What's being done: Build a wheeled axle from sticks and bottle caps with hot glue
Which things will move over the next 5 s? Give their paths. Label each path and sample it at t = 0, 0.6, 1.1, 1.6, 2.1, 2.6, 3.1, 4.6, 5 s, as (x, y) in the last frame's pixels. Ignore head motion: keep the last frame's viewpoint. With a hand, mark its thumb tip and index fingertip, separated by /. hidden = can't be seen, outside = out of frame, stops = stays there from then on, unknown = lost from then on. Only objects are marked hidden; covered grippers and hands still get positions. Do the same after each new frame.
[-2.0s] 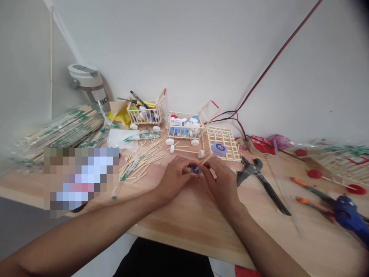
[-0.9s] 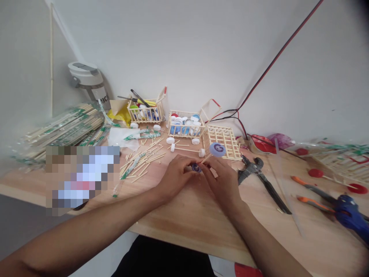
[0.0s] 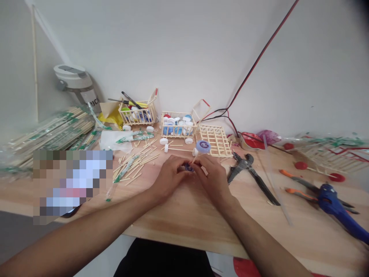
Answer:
left hand: (191, 172)/(196, 165) (191, 172)/(196, 165) (191, 172)/(195, 165) (191, 172)/(195, 166) (193, 174)/(194, 157) (194, 173)/(196, 166) (192, 172)/(195, 161) (192, 172)/(194, 165) (191, 172)/(194, 166)

